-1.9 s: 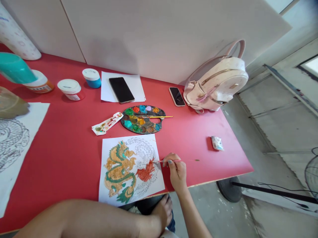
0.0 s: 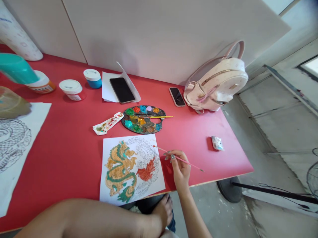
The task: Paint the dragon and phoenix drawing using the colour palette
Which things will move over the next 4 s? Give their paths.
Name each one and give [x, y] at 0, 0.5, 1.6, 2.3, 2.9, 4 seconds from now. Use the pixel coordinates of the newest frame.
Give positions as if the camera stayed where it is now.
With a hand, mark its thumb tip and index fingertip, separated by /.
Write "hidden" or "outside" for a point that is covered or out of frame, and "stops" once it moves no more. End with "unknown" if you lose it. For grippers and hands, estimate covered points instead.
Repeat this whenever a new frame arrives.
pink paintbrush: [177, 158] [173, 144] [168, 141] [169, 141] [170, 141] [172, 141]
right hand: [172, 155]/[168, 155] [173, 136]/[172, 146] [164, 138]/[162, 152] stops

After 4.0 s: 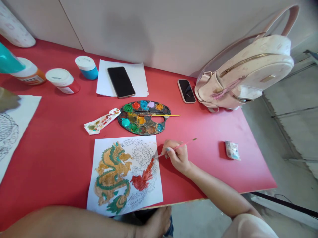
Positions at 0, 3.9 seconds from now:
left hand: [162, 219]/[157, 210] [164, 223]/[151, 209]

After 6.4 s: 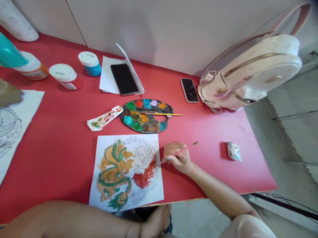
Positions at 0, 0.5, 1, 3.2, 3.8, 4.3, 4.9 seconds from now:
pink paintbrush: [176, 153] [172, 159] [174, 152] [184, 133] [165, 118] [159, 116] [158, 116]
right hand: [163, 160]/[162, 167] [163, 162]/[161, 168] [165, 156]/[163, 165] [180, 128]/[169, 131] [160, 114]/[152, 116] [155, 114]/[146, 115] [155, 115]/[146, 117]

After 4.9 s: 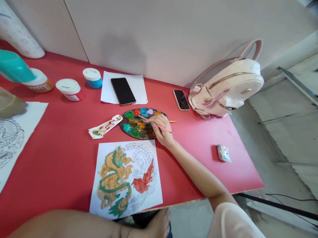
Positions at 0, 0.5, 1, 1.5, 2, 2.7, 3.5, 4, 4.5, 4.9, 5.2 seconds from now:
pink paintbrush: [156, 124] [155, 123] [155, 124] [155, 124] [155, 123] [187, 182] [182, 193] [182, 193] [183, 190] [183, 189] [181, 185]
left hand: [165, 232]/[165, 225] [165, 233]/[157, 221] [166, 230]/[164, 223] [152, 222]/[144, 223] [168, 232]/[167, 225] [166, 229]/[164, 225] [165, 231]/[164, 223] unknown
right hand: [153, 122]/[144, 124] [153, 123]/[145, 123] [153, 122]/[146, 124] [153, 122]/[146, 124] [154, 122]/[148, 124] [177, 174]/[172, 179] [167, 186]/[163, 189] [168, 184]/[164, 189] [167, 182]/[164, 189] [168, 183]/[164, 189] [167, 176]/[164, 184]

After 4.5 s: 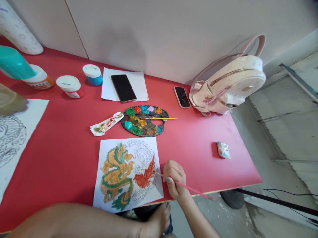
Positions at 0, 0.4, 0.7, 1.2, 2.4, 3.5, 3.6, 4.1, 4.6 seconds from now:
pink paintbrush: [183, 185] [183, 184] [181, 180] [184, 187] [183, 178] [181, 169] [177, 164] [181, 165] [187, 129]
left hand: [165, 222]/[163, 213] [166, 224]/[164, 219] [167, 221]/[159, 213] [168, 209]/[169, 205] [166, 221]/[164, 214] [165, 223]/[160, 212] [167, 224]/[165, 218] [165, 225]/[165, 217] [158, 229]/[151, 215]
right hand: [168, 177]/[164, 184] [169, 178]/[165, 184] [168, 172]/[165, 179] [167, 177]/[164, 183] [166, 168]/[162, 172] [168, 162]/[163, 171] [166, 160]/[163, 169] [170, 157]/[164, 161] [184, 123]/[182, 118]

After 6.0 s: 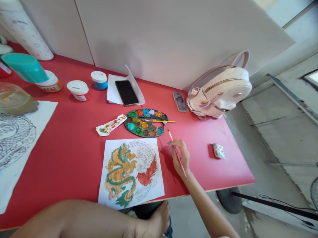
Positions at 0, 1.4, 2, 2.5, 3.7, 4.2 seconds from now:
pink paintbrush: [177, 153] [173, 162] [175, 162] [175, 160] [174, 153] [176, 155]
right hand: [173, 147]/[168, 145] [162, 161]/[160, 167] [161, 155]/[159, 161] [162, 157]/[160, 164] [165, 153]/[161, 161] [166, 153]/[161, 160]

